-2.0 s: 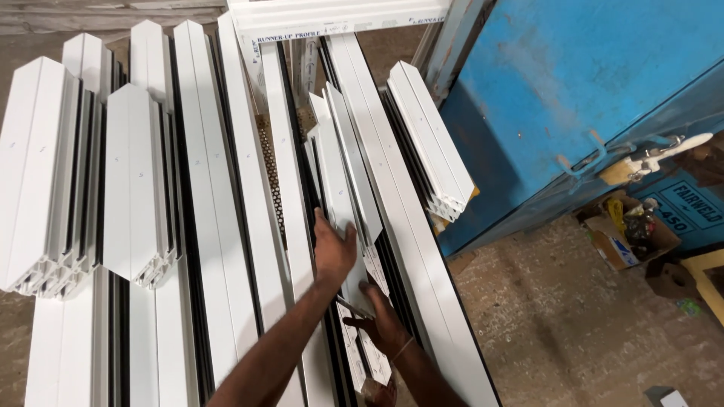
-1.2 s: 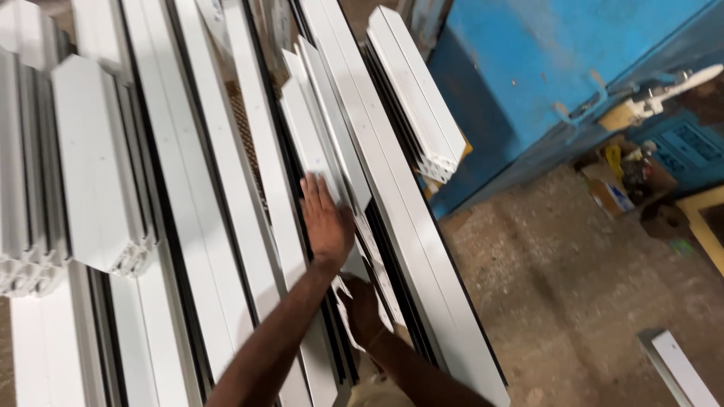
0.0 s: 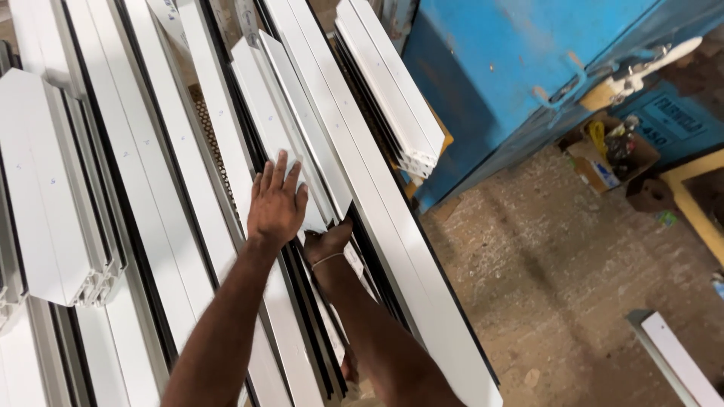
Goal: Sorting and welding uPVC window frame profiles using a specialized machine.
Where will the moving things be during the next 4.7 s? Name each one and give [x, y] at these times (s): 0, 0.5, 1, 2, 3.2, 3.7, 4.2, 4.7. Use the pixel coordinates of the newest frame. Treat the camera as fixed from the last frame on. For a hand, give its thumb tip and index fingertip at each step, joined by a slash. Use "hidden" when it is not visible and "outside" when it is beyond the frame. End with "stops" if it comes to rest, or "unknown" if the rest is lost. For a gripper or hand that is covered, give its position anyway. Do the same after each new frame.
short white mitred uPVC profile: [275, 130] [266, 133] [261, 133] [260, 134] [265, 133] [271, 137] [275, 128] [271, 139]
short white mitred uPVC profile: [308, 122] [294, 122] [298, 115] [289, 125] [289, 124] [290, 131] [293, 122] [290, 132]
left hand: [306, 186]/[295, 160] [299, 186]/[290, 162] [291, 182]/[281, 163] [314, 200]/[284, 161] [306, 195]/[289, 167] [338, 234]/[329, 185] [332, 224]/[330, 187] [334, 232]/[325, 187]
right hand: [345, 210]/[330, 194] [309, 184]/[320, 166] [308, 163]/[315, 147] [303, 175]/[299, 151] [296, 153]/[296, 134] [341, 235]/[329, 231] [333, 201]/[317, 191] [333, 229]/[323, 230]

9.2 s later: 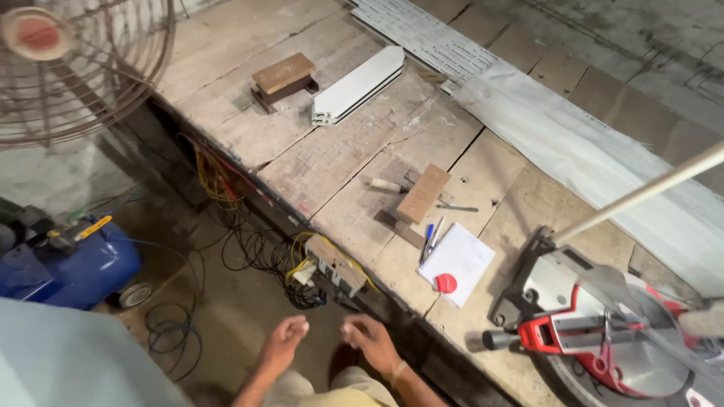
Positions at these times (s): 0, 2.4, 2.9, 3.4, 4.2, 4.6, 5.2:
bundle of white uPVC profiles with black seals: [359, 86] outside outside outside hidden hidden hidden
right hand: [348, 328]/[345, 324] outside outside outside unknown

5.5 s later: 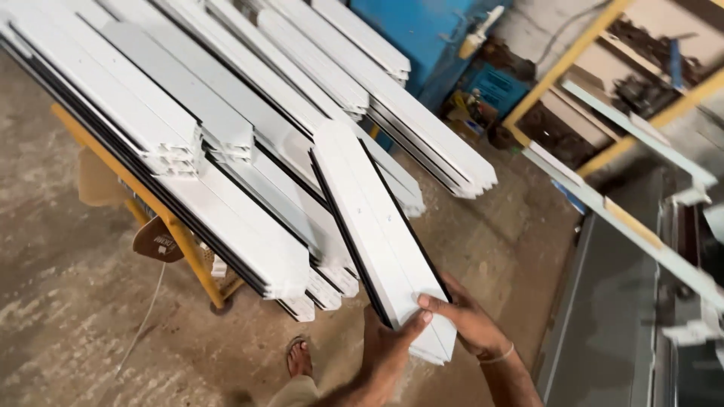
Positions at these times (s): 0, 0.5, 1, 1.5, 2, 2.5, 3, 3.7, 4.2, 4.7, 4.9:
bundle of white uPVC profiles with black seals: [381, 240] [296, 120] [250, 91] [248, 92] [249, 93] [257, 88] [248, 81] stops
yellow trolley loaded with profiles: [249, 141] [249, 141] [249, 141] [249, 141] [249, 141] [249, 141] [249, 141] [273, 139] [273, 132] [279, 127] [285, 124]
left hand: [427, 312]/[407, 297] [341, 150]/[317, 167] [284, 117]/[274, 140] [275, 115]/[261, 140] [289, 124]/[262, 139] [293, 121]/[266, 135] [287, 114]/[265, 131] [222, 161]/[177, 110] [192, 164]/[171, 117] [178, 154]/[172, 120] [185, 156]/[175, 119]
right hand: [423, 300]/[420, 268] [340, 142]/[349, 136] [291, 105]/[282, 114] [297, 102]/[292, 118] [298, 115]/[293, 109] [317, 155]/[307, 109] [308, 148]/[295, 100] [405, 177]/[407, 155] [391, 179]/[389, 156] [400, 189]/[398, 170] [403, 197]/[402, 175]

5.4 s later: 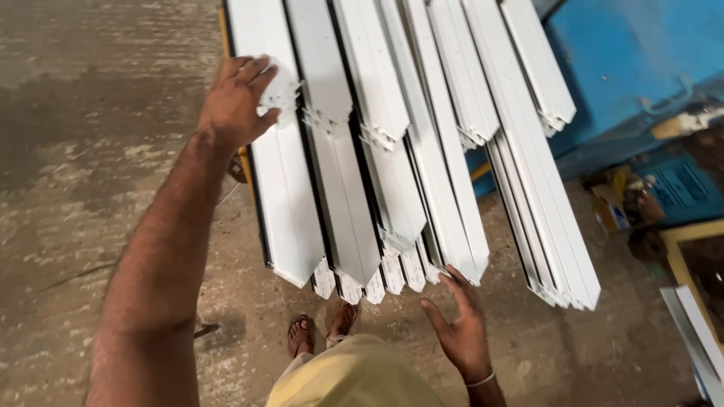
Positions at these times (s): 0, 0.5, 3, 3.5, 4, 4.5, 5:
right hand: [423, 304]/[441, 275] [408, 308]/[425, 281] outside outside outside unknown

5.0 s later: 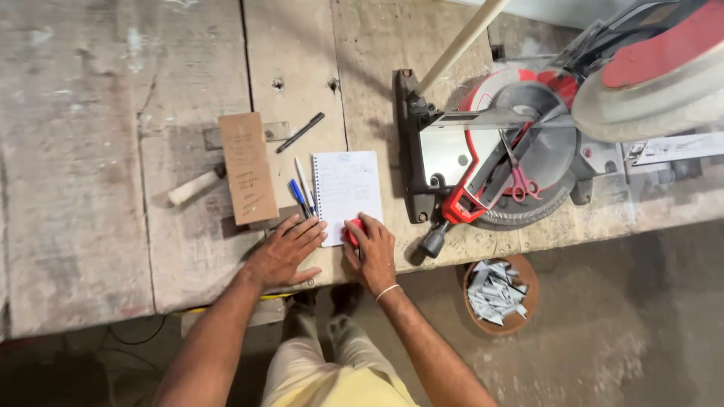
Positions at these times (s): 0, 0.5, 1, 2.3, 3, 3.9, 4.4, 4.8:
small red tape measure: [354, 231] [402, 223] stops
white pen with blue end: [303, 183] [303, 183] [322, 198] [372, 197] [365, 196] [374, 206] [376, 226] [372, 225]
right hand: [346, 244]/[349, 219] [332, 204]/[334, 187] [331, 176]/[328, 168] [360, 175]/[365, 166] [351, 172]/[359, 175] [362, 182]/[367, 184] [365, 204]/[370, 204] [361, 200]/[367, 200]

